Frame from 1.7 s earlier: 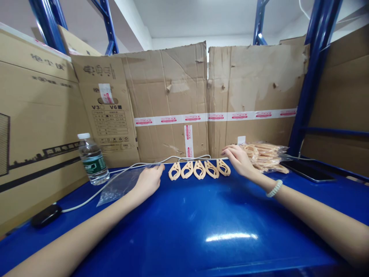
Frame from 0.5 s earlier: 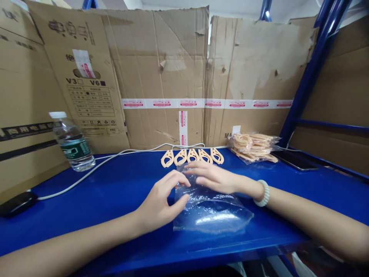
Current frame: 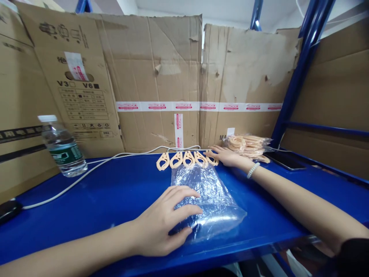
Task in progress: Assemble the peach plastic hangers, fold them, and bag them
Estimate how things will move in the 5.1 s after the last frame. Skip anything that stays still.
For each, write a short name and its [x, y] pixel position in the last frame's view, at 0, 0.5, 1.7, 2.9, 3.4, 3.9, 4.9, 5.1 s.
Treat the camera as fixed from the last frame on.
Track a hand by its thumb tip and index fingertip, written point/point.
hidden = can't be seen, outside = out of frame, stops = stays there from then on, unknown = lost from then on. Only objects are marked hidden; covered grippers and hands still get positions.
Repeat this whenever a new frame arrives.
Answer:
clear plastic bag: [206, 200] [206, 205] [199, 198] [203, 202] [199, 204] [195, 203] [193, 197] [193, 196]
folded peach hanger: [212, 158] [220, 164] [222, 229] [194, 188] stops
folded peach hanger: [201, 159] [201, 159] [201, 159] [201, 159] [202, 176] [204, 237] [174, 190] [174, 187]
left hand: [188, 225]/[203, 215] [188, 225]/[202, 218] [178, 227]/[200, 224] [180, 223]/[196, 220] [181, 230]/[189, 211] [181, 234]/[188, 201] [176, 233]/[184, 199] [175, 234]/[185, 198]
right hand: [219, 157]/[206, 155] [225, 164]/[217, 164] [260, 276]/[231, 259] [208, 158]/[194, 155] unknown

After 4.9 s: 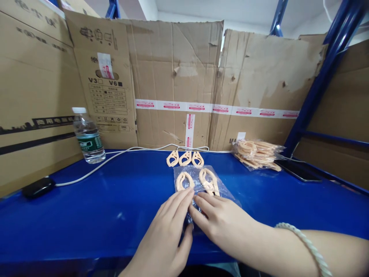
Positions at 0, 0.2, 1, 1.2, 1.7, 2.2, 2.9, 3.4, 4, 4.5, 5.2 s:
clear plastic bag: [205, 192] [204, 192] [206, 200] [205, 201] [204, 201] [202, 197] [204, 199] [205, 200] [203, 201] [202, 198] [199, 198]
folded peach hanger: [198, 159] [198, 159] [200, 160] [210, 162] [219, 159] [220, 216] [208, 180] [204, 179] stops
folded peach hanger: [185, 158] [185, 158] [185, 158] [185, 158] [185, 158] [185, 158] [185, 158] [185, 159] [202, 157] [224, 227] [203, 202]
left hand: [186, 223]/[196, 193] [185, 224]/[197, 192] [183, 223]/[199, 200] [182, 224]/[199, 197] [182, 225]/[197, 194] [183, 223]/[197, 192] [182, 225]/[201, 194] [181, 224]/[198, 194] [183, 217]/[192, 187] stops
right hand: [196, 217]/[189, 206] [194, 216]/[186, 206] [208, 161]/[195, 158] [219, 164]/[212, 162] [228, 157]/[225, 158] [260, 260]/[228, 252] [207, 193]/[212, 191] [196, 157]/[185, 155] [211, 155]/[208, 156] [243, 259]/[234, 266] [211, 236]/[203, 222]

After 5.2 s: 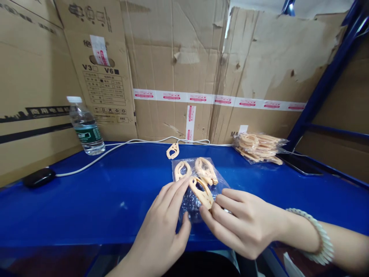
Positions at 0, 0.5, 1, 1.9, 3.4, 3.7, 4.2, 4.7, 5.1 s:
clear plastic bag: [199, 189] [197, 188] [201, 191] [202, 190] [201, 184] [201, 199] [199, 200] [197, 199] [196, 196]
folded peach hanger: [206, 171] [206, 171] [206, 171] [206, 171] [207, 174] [213, 195] stops
folded peach hanger: [182, 172] [182, 172] [182, 172] [182, 172] [182, 175] [182, 197] stops
folded peach hanger: [204, 170] [204, 170] [204, 170] [204, 170] [203, 174] [208, 196] stops
folded peach hanger: [202, 193] [184, 174] [181, 170] [181, 170] [182, 175] [182, 197] stops
folded peach hanger: [172, 151] [172, 151] [172, 151] [194, 143] [184, 176] [183, 198] stops
left hand: [182, 209]/[193, 179] [180, 210]/[190, 179] [181, 211]/[192, 180] [182, 210]/[192, 180] [172, 205]/[178, 210] [168, 214]/[168, 214] [169, 211]/[174, 204] [165, 231]/[176, 214] [156, 229]/[169, 219]
right hand: [210, 226]/[202, 213] [183, 204]/[187, 201] [191, 145]/[182, 147] [208, 141]/[205, 141] [234, 195]/[232, 200] [240, 200]/[243, 212] [236, 207]/[235, 210] [234, 225]/[229, 209] [240, 221]/[228, 217]

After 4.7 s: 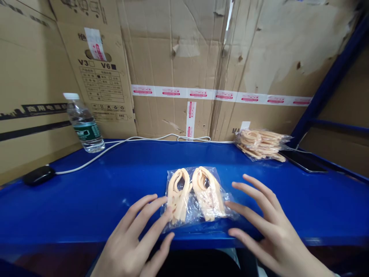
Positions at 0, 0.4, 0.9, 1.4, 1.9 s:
clear plastic bag: [196, 198] [196, 194] [177, 160] [145, 168] [141, 166]
folded peach hanger: [209, 193] [210, 193] [191, 162] [156, 166] [151, 165]
folded peach hanger: [178, 195] [179, 193] [162, 166] [132, 170] [129, 164]
folded peach hanger: [205, 194] [205, 194] [188, 162] [154, 167] [149, 165]
folded peach hanger: [179, 195] [180, 193] [164, 165] [133, 169] [130, 164]
folded peach hanger: [179, 196] [181, 194] [164, 167] [134, 170] [131, 165]
left hand: [163, 230]/[174, 213] [154, 228]/[167, 219] [141, 144]/[143, 152] [136, 148]/[132, 152] [131, 184]/[151, 169]
right hand: [235, 224]/[229, 208] [240, 220]/[228, 216] [203, 140]/[202, 147] [168, 152]/[166, 148] [162, 184]/[154, 163]

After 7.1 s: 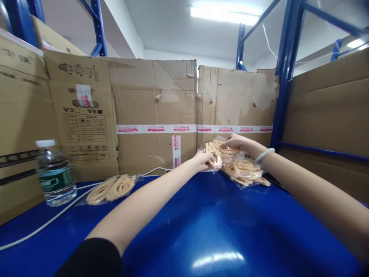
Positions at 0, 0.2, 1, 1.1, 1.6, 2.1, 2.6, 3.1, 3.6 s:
clear plastic bag: [222, 153] [194, 162] [179, 215] [178, 214] [179, 211] [169, 213] [167, 209] [162, 204] [132, 186]
bunch of folded peach hangers: [221, 153] [194, 161] [174, 215] [174, 213] [176, 209] [172, 212] [172, 211] [174, 212] [179, 207]
left hand: [216, 149]/[216, 150] [189, 171]/[187, 156] [154, 203]/[147, 209] [153, 205]/[144, 214] [158, 198]/[152, 204] [152, 185]/[147, 188] [150, 181]/[147, 186] [144, 177]/[142, 180] [115, 159]/[118, 158]
right hand: [221, 147]/[227, 146] [197, 157]/[199, 153] [211, 192]/[196, 192] [211, 198]/[198, 206] [204, 204]/[192, 195] [199, 200]/[193, 192] [194, 210]/[188, 211] [191, 247]/[172, 223] [191, 223]/[184, 206]

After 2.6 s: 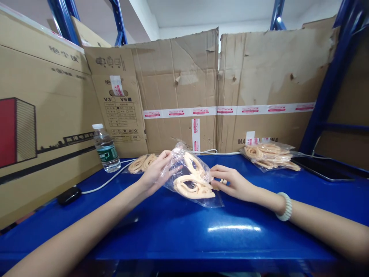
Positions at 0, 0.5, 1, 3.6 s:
clear plastic bag: [190, 176] [186, 172] [161, 157] hidden
bunch of folded peach hangers: [194, 181] [195, 181] [199, 180] [205, 175]
left hand: [175, 154]/[173, 158] [171, 150]/[169, 152] [147, 135]/[149, 134] unknown
right hand: [213, 181]/[208, 182] [211, 206]/[195, 188] [211, 191]/[203, 178] [234, 150]/[231, 148]

